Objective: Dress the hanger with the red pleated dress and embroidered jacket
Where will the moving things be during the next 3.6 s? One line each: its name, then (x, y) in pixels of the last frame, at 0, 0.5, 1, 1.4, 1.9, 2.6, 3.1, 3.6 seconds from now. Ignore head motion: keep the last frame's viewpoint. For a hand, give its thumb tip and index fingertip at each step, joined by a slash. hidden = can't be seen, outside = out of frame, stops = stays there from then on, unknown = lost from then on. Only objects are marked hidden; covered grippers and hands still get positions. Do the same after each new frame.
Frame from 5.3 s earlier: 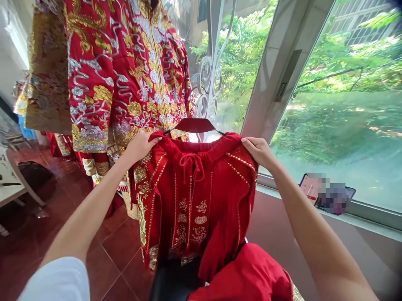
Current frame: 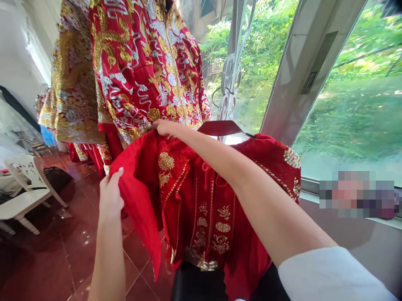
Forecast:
red jacket with gold phoenix embroidery: (139, 180) (182, 189) (185, 194) (184, 197) (187, 202) (189, 206) (190, 206) (191, 195)
red pleated dress: (223, 213) (223, 213) (223, 213) (223, 213) (242, 216) (239, 212) stops
dark red clothes hanger: (221, 128) (221, 128) (221, 128) (221, 128) (221, 128) (232, 126) stops
left hand: (125, 166)/(122, 167) (204, 157)/(201, 158) (194, 141)/(192, 140) (197, 143)/(193, 142) (201, 146)/(199, 143) (228, 138)/(239, 117) (227, 130)/(236, 123) (241, 128)/(239, 124)

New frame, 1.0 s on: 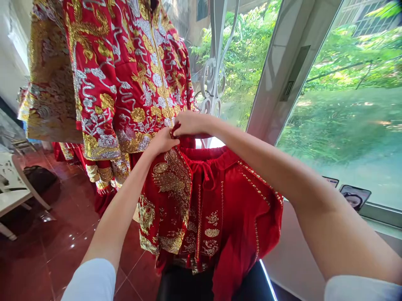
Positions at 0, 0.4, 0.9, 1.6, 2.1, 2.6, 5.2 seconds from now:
red jacket with gold phoenix embroidery: (165, 196) (163, 200) (166, 205) (169, 208) (171, 208) (173, 197) (180, 188)
dark red clothes hanger: (202, 136) (202, 136) (202, 136) (210, 130) stops
left hand: (176, 143)/(175, 142) (178, 146)/(173, 144) (182, 148)/(180, 146) (208, 142)/(219, 122) (209, 133)/(217, 127) (222, 132)/(220, 127) (226, 115)/(230, 115)
right hand: (181, 133)/(178, 132) (206, 143)/(202, 144) (197, 147)/(201, 155) (215, 139)/(212, 144) (229, 133)/(224, 133) (222, 139)/(226, 140) unknown

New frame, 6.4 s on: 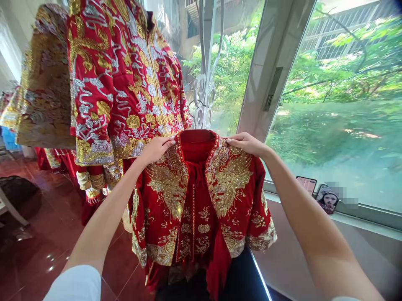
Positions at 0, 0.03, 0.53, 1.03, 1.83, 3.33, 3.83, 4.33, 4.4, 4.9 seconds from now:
red jacket with gold phoenix embroidery: (201, 196) (201, 197) (197, 187) (196, 195) (197, 196) (192, 191) (199, 189) (205, 199) (204, 201) (203, 190)
left hand: (176, 139)/(169, 147) (176, 138)/(166, 148) (173, 123)/(160, 135) (169, 141)/(161, 152) (182, 123)/(171, 135) (190, 200)/(191, 205) (203, 197)/(202, 199) (180, 202)/(179, 202) (176, 207)/(173, 205) (176, 223)/(177, 226)
right hand: (225, 141)/(224, 146) (224, 140)/(224, 148) (229, 125)/(227, 136) (239, 154)/(233, 156) (212, 128)/(223, 137) unknown

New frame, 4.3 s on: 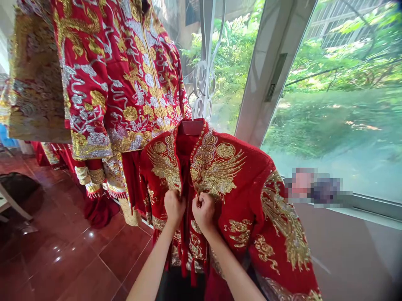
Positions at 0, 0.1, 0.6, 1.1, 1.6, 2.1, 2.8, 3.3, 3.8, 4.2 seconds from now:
red jacket with gold phoenix embroidery: (204, 192) (203, 193) (203, 183) (200, 189) (201, 177) (203, 172) (201, 174) stops
left hand: (180, 195)/(179, 195) (176, 200)/(173, 199) (176, 216)/(177, 219) (195, 208)/(196, 208) (164, 232)/(166, 235) (172, 243)/(170, 237) (187, 254)/(181, 243) (193, 251)/(184, 238) (191, 255)/(185, 243) (190, 258)/(183, 248)
right hand: (198, 196)/(197, 193) (201, 198)/(200, 194) (202, 206)/(202, 198) (186, 198)/(185, 189) (217, 262)/(220, 261) (206, 264)/(206, 251) (194, 261)/(198, 258) (196, 256)/(200, 253) (194, 253)/(197, 253) (191, 268)/(193, 275)

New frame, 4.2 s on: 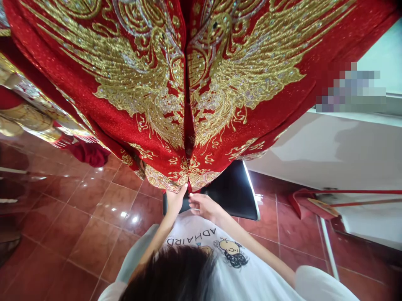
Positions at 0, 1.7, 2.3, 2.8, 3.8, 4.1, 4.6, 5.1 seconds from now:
red jacket with gold phoenix embroidery: (192, 96) (191, 88) (190, 97) (190, 105) (190, 100) (192, 108) (188, 108) (188, 108)
right hand: (189, 191)/(191, 194) (180, 157)/(181, 164) (176, 125)/(175, 137) outside/(160, 40) outside outside unknown

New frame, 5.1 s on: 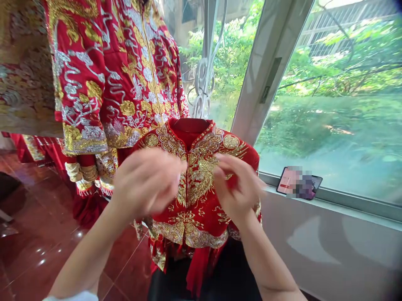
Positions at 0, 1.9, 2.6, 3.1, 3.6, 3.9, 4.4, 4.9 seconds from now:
red jacket with gold phoenix embroidery: (192, 184) (258, 191) (256, 228) (255, 281) stops
red pleated dress: (195, 263) (195, 263) (209, 212) (202, 202) (197, 209) (195, 210) (198, 207) (197, 214)
left hand: (168, 184)/(181, 167) (152, 139)/(152, 143) (148, 178)/(153, 181) (188, 174)/(182, 170) (180, 244)/(172, 252) (188, 176)/(191, 163) (180, 194)/(169, 194) (180, 182)/(180, 184)

